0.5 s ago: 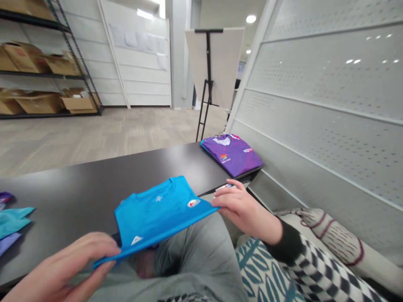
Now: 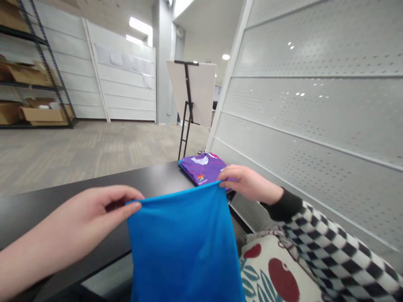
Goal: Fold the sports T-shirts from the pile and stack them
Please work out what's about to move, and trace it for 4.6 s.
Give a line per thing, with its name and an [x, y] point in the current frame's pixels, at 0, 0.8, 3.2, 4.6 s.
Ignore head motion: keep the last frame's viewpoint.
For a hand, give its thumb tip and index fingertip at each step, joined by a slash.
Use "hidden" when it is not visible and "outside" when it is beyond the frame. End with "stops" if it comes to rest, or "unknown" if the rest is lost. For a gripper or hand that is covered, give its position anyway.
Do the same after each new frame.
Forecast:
bright blue T-shirt with chest badge: [184, 243] [207, 172] [208, 178] [208, 178]
right hand: [218, 183]/[217, 184] [235, 178]/[232, 179] [145, 192]/[149, 182] [143, 194]/[148, 187]

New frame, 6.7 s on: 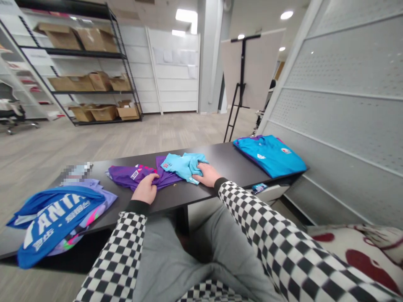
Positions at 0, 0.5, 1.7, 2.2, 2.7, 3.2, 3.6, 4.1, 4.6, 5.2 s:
light turquoise T-shirt: [186, 166] [186, 167] [197, 164] [190, 164] [191, 169] [188, 166] [194, 174] [192, 172] [185, 177] [193, 177]
purple T-shirt with pink and white print: [142, 175] [146, 178] [98, 207] [77, 207] stops
left hand: [154, 186]/[160, 178] [150, 183]/[150, 173] [95, 204]/[90, 195] [116, 186]/[109, 175] [165, 170]/[164, 169] [175, 178]/[175, 173] [180, 178]/[180, 171] [159, 172]/[161, 170] [155, 175]/[156, 170] [165, 188]/[163, 188]
right hand: [193, 176]/[195, 172] [203, 167]/[200, 161] [206, 169]/[207, 167] [201, 171]/[201, 170] [213, 156]/[214, 163] [214, 159]/[224, 151] [210, 159]/[209, 165] [217, 155]/[216, 158] [199, 180]/[194, 178] [185, 193]/[190, 198]

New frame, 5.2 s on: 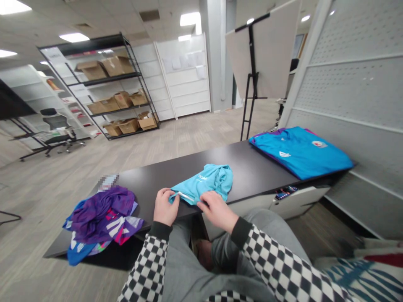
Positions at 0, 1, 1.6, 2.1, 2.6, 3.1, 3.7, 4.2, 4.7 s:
light turquoise T-shirt: [205, 184] [204, 194] [212, 211] [218, 222] [206, 194] [208, 193] [212, 192] [218, 189] [213, 190]
left hand: [178, 196]/[176, 196] [144, 178]/[142, 184] unknown
right hand: [197, 201]/[202, 206] [259, 150]/[262, 157] unknown

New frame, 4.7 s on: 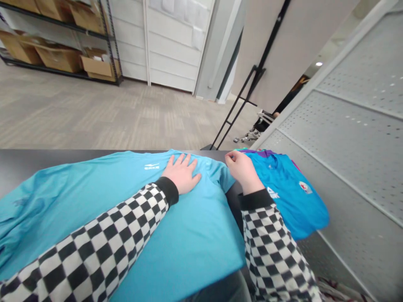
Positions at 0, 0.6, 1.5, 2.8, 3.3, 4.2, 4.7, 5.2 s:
left hand: [201, 173]/[196, 160] [201, 173]/[195, 159] [200, 172]/[195, 159] [199, 170]/[192, 155] [205, 162]/[201, 150] [208, 170]/[203, 156] stops
right hand: [227, 159]/[224, 160] [230, 167]/[225, 162] [233, 182]/[233, 182] [210, 176]/[216, 162] [211, 174]/[219, 161] [214, 171]/[221, 161] [213, 170]/[213, 161] [220, 166]/[218, 160]

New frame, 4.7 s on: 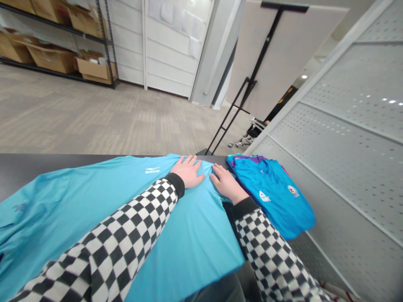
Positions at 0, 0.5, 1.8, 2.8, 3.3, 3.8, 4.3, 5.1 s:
light turquoise T-shirt: [164, 226] [164, 226] [164, 226] [162, 227] [157, 224] [153, 224] [148, 222] [143, 225]
left hand: [205, 175]/[201, 161] [206, 175]/[201, 161] [210, 177]/[209, 164] [17, 209]/[7, 210] outside/[2, 174] [68, 190]/[60, 170] [68, 189]/[57, 168] [48, 197]/[37, 205]
right hand: [210, 174]/[210, 166] [216, 170]/[214, 165] [209, 176]/[210, 165] [208, 173]/[208, 164] [208, 173]/[209, 164] [208, 173]/[209, 164] [209, 172]/[212, 162] outside/[226, 301]

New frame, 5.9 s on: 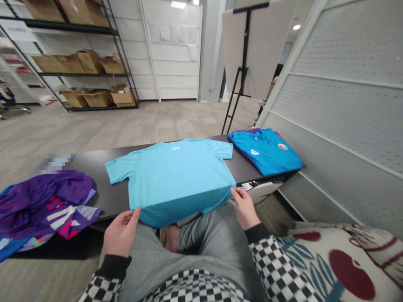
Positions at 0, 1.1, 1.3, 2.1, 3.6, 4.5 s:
left hand: [139, 209]/[135, 214] [128, 212]/[126, 216] [129, 213]/[126, 219] [126, 211]/[123, 212] [138, 222]/[134, 223] [145, 173]/[142, 164]
right hand: [231, 189]/[231, 191] [231, 189]/[232, 189] [233, 187]/[232, 189] [231, 188]/[232, 190] [226, 199]/[228, 197] [227, 188]/[224, 185]

